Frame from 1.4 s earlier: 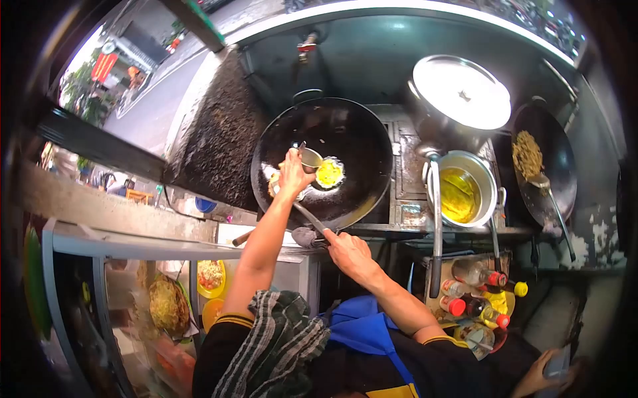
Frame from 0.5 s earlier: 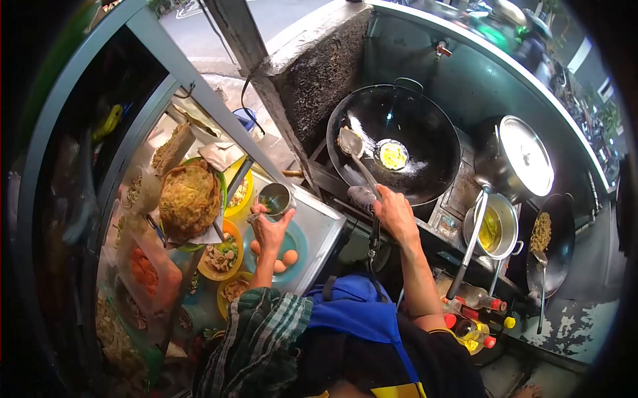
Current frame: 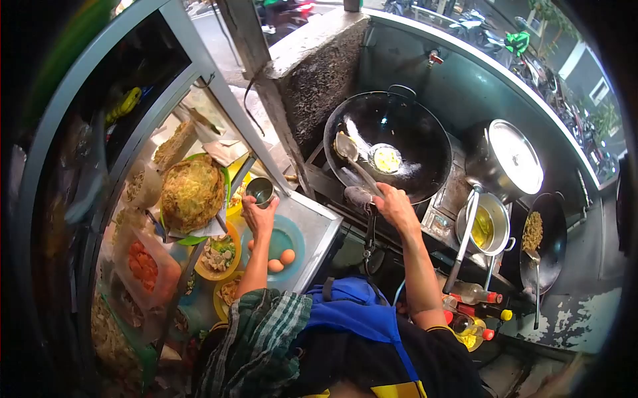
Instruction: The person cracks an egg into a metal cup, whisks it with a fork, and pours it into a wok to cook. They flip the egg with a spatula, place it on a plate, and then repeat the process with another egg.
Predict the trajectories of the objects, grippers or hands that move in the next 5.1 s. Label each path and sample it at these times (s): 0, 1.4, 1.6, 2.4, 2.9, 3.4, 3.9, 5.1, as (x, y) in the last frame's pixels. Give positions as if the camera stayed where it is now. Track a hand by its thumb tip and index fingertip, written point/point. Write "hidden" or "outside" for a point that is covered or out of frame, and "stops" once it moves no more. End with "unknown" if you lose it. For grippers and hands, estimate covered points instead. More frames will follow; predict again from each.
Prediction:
long metal spatula: (359, 169) (395, 151) (411, 138) (388, 129) (382, 116) (384, 119) (384, 116) (380, 176)
browned fried egg: (342, 144) (375, 136) (392, 111) (369, 127) (368, 124) (368, 123) (369, 123) (346, 139)
left hand: (277, 200)/(254, 200) (278, 231)/(268, 220) (295, 252)/(288, 242) (331, 297)/(330, 298) (337, 286)/(335, 287) (372, 254)/(362, 252) (345, 287)/(340, 289) (282, 339)/(287, 339)
right hand: (377, 198)/(381, 184) (421, 169)/(415, 159) (429, 162)/(424, 154) (411, 125)/(404, 118) (400, 104)/(391, 98) (407, 110)/(397, 105) (399, 103)/(393, 100) (428, 216)/(425, 192)

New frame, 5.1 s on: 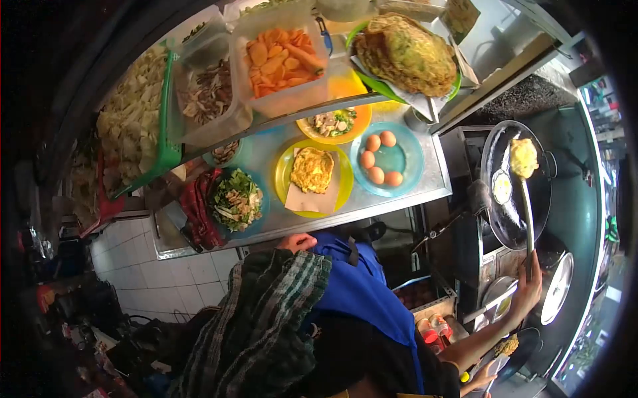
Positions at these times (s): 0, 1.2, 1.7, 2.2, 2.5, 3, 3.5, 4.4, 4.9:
long metal spatula: (527, 209) (429, 208) (469, 228) (537, 278) (529, 335) (509, 328) (520, 342) (537, 235) (528, 244)
browned fried egg: (523, 157) (290, 205) (167, 220) hidden hidden hidden hidden hidden hidden
yellow plate with paper and omelette: (313, 178) (281, 198) (163, 223) hidden hidden hidden hidden hidden hidden
left hand: (314, 241)/(314, 244) (261, 231)/(258, 221) (175, 242)/(174, 241) (244, 209)/(246, 209) (338, 215)/(336, 211) (403, 204)/(402, 195) (417, 219)/(416, 212) (374, 217)/(372, 211) (385, 213)/(384, 206)
right hand: (526, 267)/(538, 251) (478, 308)/(480, 280) (481, 312)/(491, 289) (506, 345)/(521, 335) (501, 368)/(515, 363) (492, 356)/(500, 350) (492, 373)/(506, 369) (540, 258)/(542, 248) (540, 268)/(543, 257)

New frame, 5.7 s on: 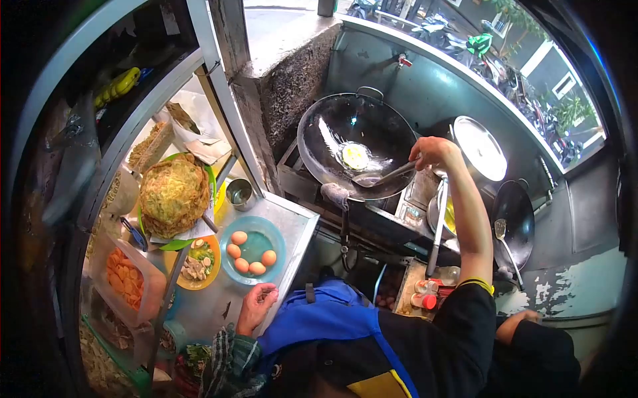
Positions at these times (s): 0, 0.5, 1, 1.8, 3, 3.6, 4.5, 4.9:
metal cup: (240, 194) (240, 194) (240, 194) (240, 194) (240, 194) (240, 192) (273, 280) (309, 278)
long metal spatula: (389, 176) (377, 167) (373, 167) (380, 181) (371, 165) (375, 183) stops
brown egg: (269, 258) (269, 258) (269, 258) (269, 258) (269, 258) (268, 259) (303, 250) (334, 269)
fork with yellow handle tip: hidden hidden hidden hidden hidden hidden (265, 298) (290, 283)
left hand: (276, 293)/(275, 288) (270, 292)/(269, 285) (269, 291)/(268, 286) (268, 292)/(266, 288) (265, 266)/(261, 260) (254, 203)/(242, 194) (282, 295)/(266, 293) (312, 296)/(299, 286)
right hand: (419, 170)/(411, 160) (405, 171)/(399, 161) (394, 181)/(391, 171) (404, 203)/(404, 191) (388, 182)/(382, 184) (271, 258)/(267, 255) (289, 261)/(288, 248) (322, 276)/(318, 263)

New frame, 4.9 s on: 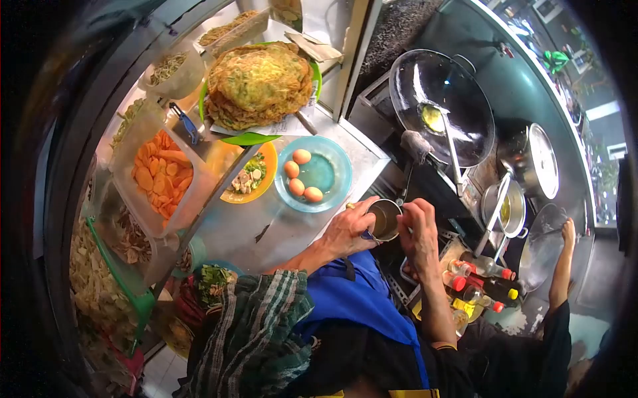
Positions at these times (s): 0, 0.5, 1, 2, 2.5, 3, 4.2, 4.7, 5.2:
metal cup: (382, 220) (415, 245) (450, 288) (448, 361) (444, 357) (446, 334) (452, 323) (456, 329) (453, 319)
brown egg: (405, 218) (437, 247) (458, 289) (468, 363) (454, 368) hidden hidden hidden hidden
fork with yellow handle tip: (359, 219) (396, 231) (439, 265) (451, 338) (444, 335) (441, 317) (448, 305) (448, 301) (448, 297)
left hand: (377, 240)/(369, 225) (402, 261)/(402, 246) (429, 295)/(456, 279) (429, 361)/(457, 351) (423, 358)/(442, 349) (431, 341)/(440, 329) (436, 327)/(448, 316) (440, 334)/(452, 321) (435, 324)/(449, 312)
right hand: (399, 221)/(403, 206) (431, 247)/(443, 234) (449, 294)/(461, 292) (462, 363)/(471, 362) (452, 365)/(460, 364) (449, 355)/(451, 355) (464, 355)/(465, 351) (461, 355)/(463, 351) (462, 334)/(473, 328)

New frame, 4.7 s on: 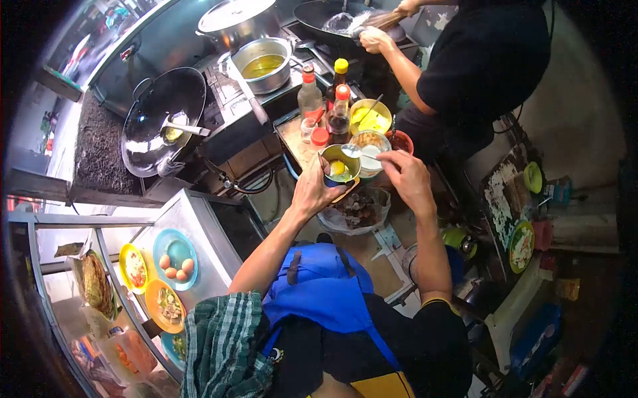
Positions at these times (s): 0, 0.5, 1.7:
metal cup: (339, 165) (305, 176) (174, 279)
fork with yellow handle tip: (284, 176) (272, 178) (168, 278)
left hand: (345, 187)/(325, 169) (312, 199)/(291, 180) (191, 271)/(160, 289)
right hand: (386, 163)/(382, 157) (336, 162)/(333, 144) (156, 267)/(156, 267)

